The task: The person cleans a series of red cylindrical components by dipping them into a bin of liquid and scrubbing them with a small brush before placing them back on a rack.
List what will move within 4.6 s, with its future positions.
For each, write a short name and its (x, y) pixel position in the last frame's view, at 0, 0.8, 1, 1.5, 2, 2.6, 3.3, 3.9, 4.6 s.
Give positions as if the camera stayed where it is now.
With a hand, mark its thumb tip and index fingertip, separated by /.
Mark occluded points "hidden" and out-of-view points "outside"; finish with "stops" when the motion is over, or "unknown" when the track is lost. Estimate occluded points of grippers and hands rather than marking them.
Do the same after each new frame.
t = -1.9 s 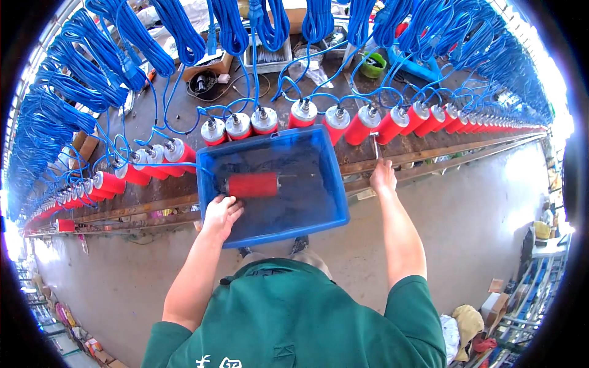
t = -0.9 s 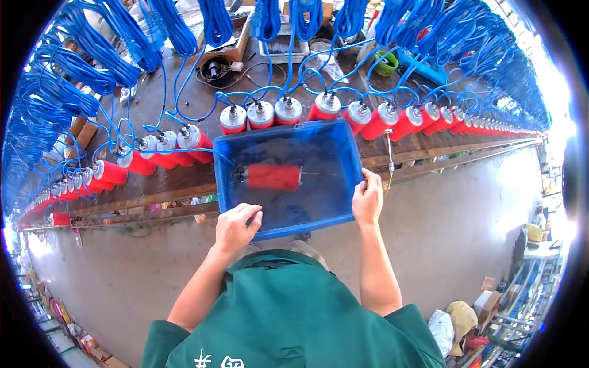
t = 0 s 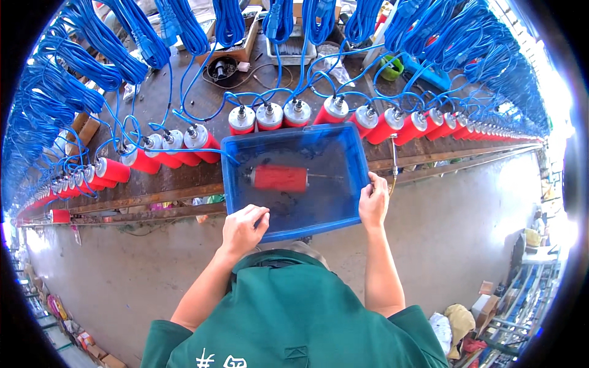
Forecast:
red cylindrical pump with blue cord: (279, 178) (279, 178) (279, 178) (279, 178) (279, 178) (279, 178) (278, 176) (255, 179) (225, 191)
thin metal valve stem: (324, 177) (324, 177) (324, 177) (324, 177) (324, 177) (324, 177) (316, 174) (308, 175) (273, 173)
left hand: (268, 214)/(268, 211) (266, 214)/(267, 211) (266, 214)/(266, 211) (266, 214)/(266, 211) (266, 214)/(266, 210) (278, 199)/(278, 184) (272, 189)/(290, 162) (245, 196)/(268, 160) (224, 209)/(238, 169)

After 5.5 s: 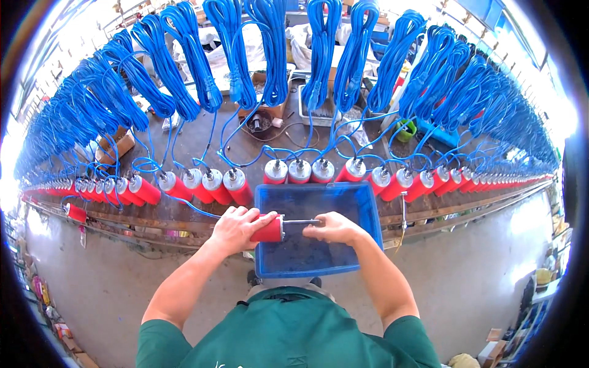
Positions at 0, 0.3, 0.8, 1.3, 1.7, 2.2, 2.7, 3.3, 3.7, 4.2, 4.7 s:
red cylindrical pump with blue cord: (258, 228) (258, 228) (259, 227) (259, 229) (260, 228) (260, 229) (260, 230) (259, 228) (262, 227) (256, 224) (161, 216)
thin metal valve stem: (302, 222) (302, 221) (304, 221) (303, 222) (304, 222) (296, 222) (294, 223) (300, 214) (294, 223) (295, 222) (348, 230)
left hand: (257, 243)/(275, 212) (255, 244)/(276, 213) (256, 242)/(276, 211) (257, 241)/(276, 212) (257, 242)/(276, 212) (258, 243)/(277, 212) (257, 243)/(277, 212) (258, 241)/(278, 211) (258, 239)/(266, 207) (235, 219)/(239, 213) (166, 211)/(152, 204)
right hand: (306, 231)/(316, 233) (313, 219)/(305, 217) (315, 225)/(318, 217) (317, 221)/(307, 219) (315, 229)/(307, 219) (296, 223)/(304, 223) (295, 229)/(301, 222) (300, 226)/(305, 216) (277, 234)/(283, 217) (276, 237)/(283, 213) (320, 232)/(328, 222)

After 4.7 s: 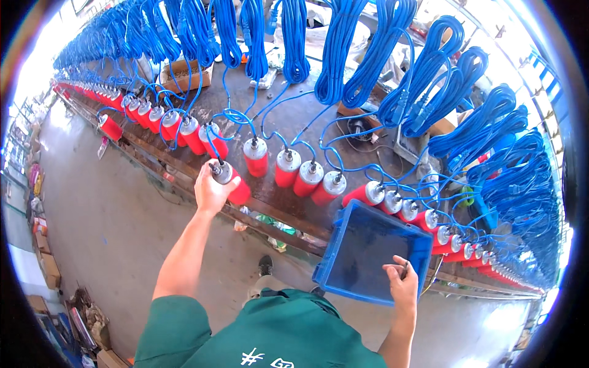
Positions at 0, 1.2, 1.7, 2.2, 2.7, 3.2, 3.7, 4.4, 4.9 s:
red cylindrical pump with blue cord: (229, 182) (236, 145) stops
red cylindrical pump with blue cord: (256, 156) (256, 156) (259, 157) (253, 189) (311, 242) (317, 237) stops
thin metal valve stem: (404, 270) (383, 279) (381, 276) (384, 276) (375, 275) (372, 262) (365, 268) stops
left hand: (238, 179)/(222, 164) (245, 156)/(228, 132) (270, 164)/(254, 137) (260, 195)/(244, 174) (297, 228)/(297, 225) (304, 219)/(307, 223) stops
right hand: (389, 266)/(394, 258) (371, 275)/(373, 270) (376, 281)/(375, 281) (375, 288)/(382, 275) (380, 284)/(380, 279) (377, 270)/(380, 265) (370, 274)/(372, 268) (379, 266)/(372, 270) (381, 266)/(374, 276)

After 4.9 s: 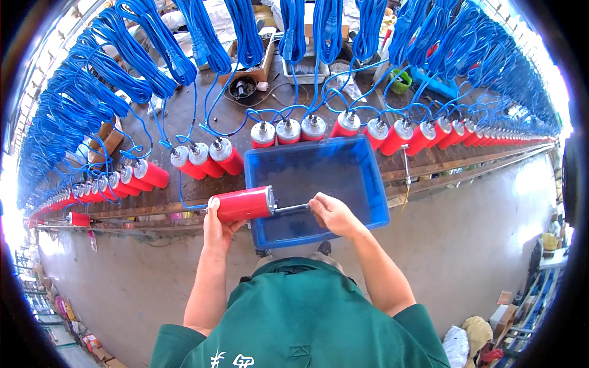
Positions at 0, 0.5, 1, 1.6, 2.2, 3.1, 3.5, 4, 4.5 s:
left hand: (214, 197)/(228, 197) (216, 197)/(229, 197) (215, 197)/(228, 196) (212, 196)/(224, 193) (211, 195)/(224, 194) (211, 195)/(222, 192) stops
right hand: (312, 198)/(316, 211) (304, 202)/(311, 208) (303, 208)/(301, 196) (296, 189)/(302, 206) (295, 196)/(292, 196) (299, 206)/(300, 195) (296, 200)/(296, 192) (298, 201)/(301, 201) (404, 162)/(408, 159)

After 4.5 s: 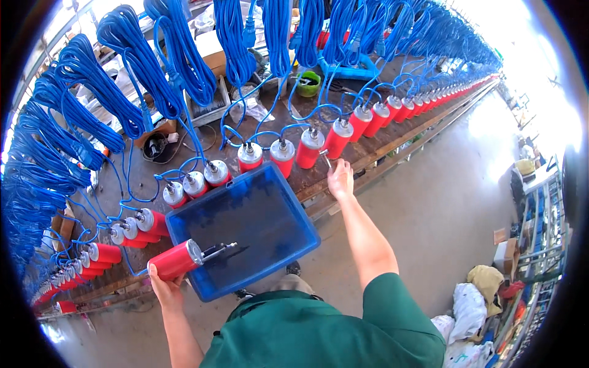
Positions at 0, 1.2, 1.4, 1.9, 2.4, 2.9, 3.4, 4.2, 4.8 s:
red cylindrical pump with blue cord: (176, 260) (174, 262) (173, 262) (173, 263) (202, 247) (223, 231) (225, 237) stops
thin metal valve stem: (218, 251) (212, 249) (211, 249) (213, 249) (240, 245) (258, 221) (264, 226) stops
metal air chuck with yellow hose: (329, 164) (255, 250) (253, 250) (254, 249) (333, 189) (346, 166) (328, 169) stops
left hand: (149, 264)/(159, 256) (155, 265)/(166, 257) (154, 264)/(165, 256) (154, 264)/(165, 256) (191, 241)/(180, 238) (210, 229)/(210, 230) (220, 264)/(213, 253) (217, 269)/(217, 272) (212, 270)/(213, 275)
right hand: (330, 167)/(334, 162) (240, 228)/(236, 233) (239, 227)/(235, 232) (239, 225)/(237, 230) (328, 194)/(326, 203) (345, 180)/(343, 178) (334, 190)/(333, 174) (304, 220)/(300, 202) (302, 221)/(301, 200)

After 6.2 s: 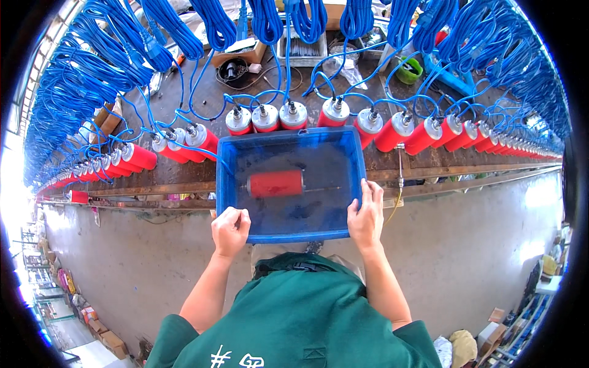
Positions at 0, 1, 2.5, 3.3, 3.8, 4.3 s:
red cylindrical pump with blue cord: (275, 184) (275, 184) (280, 182) (256, 177) (228, 183) (216, 196)
thin metal valve stem: (322, 190) (322, 190) (320, 189) (291, 196) (278, 196) (257, 203)
left hand: (245, 211)/(244, 216) (244, 211)/(243, 217) (271, 197)/(282, 167) (235, 189)/(271, 161) (217, 200)/(242, 163) (219, 211)/(232, 178)

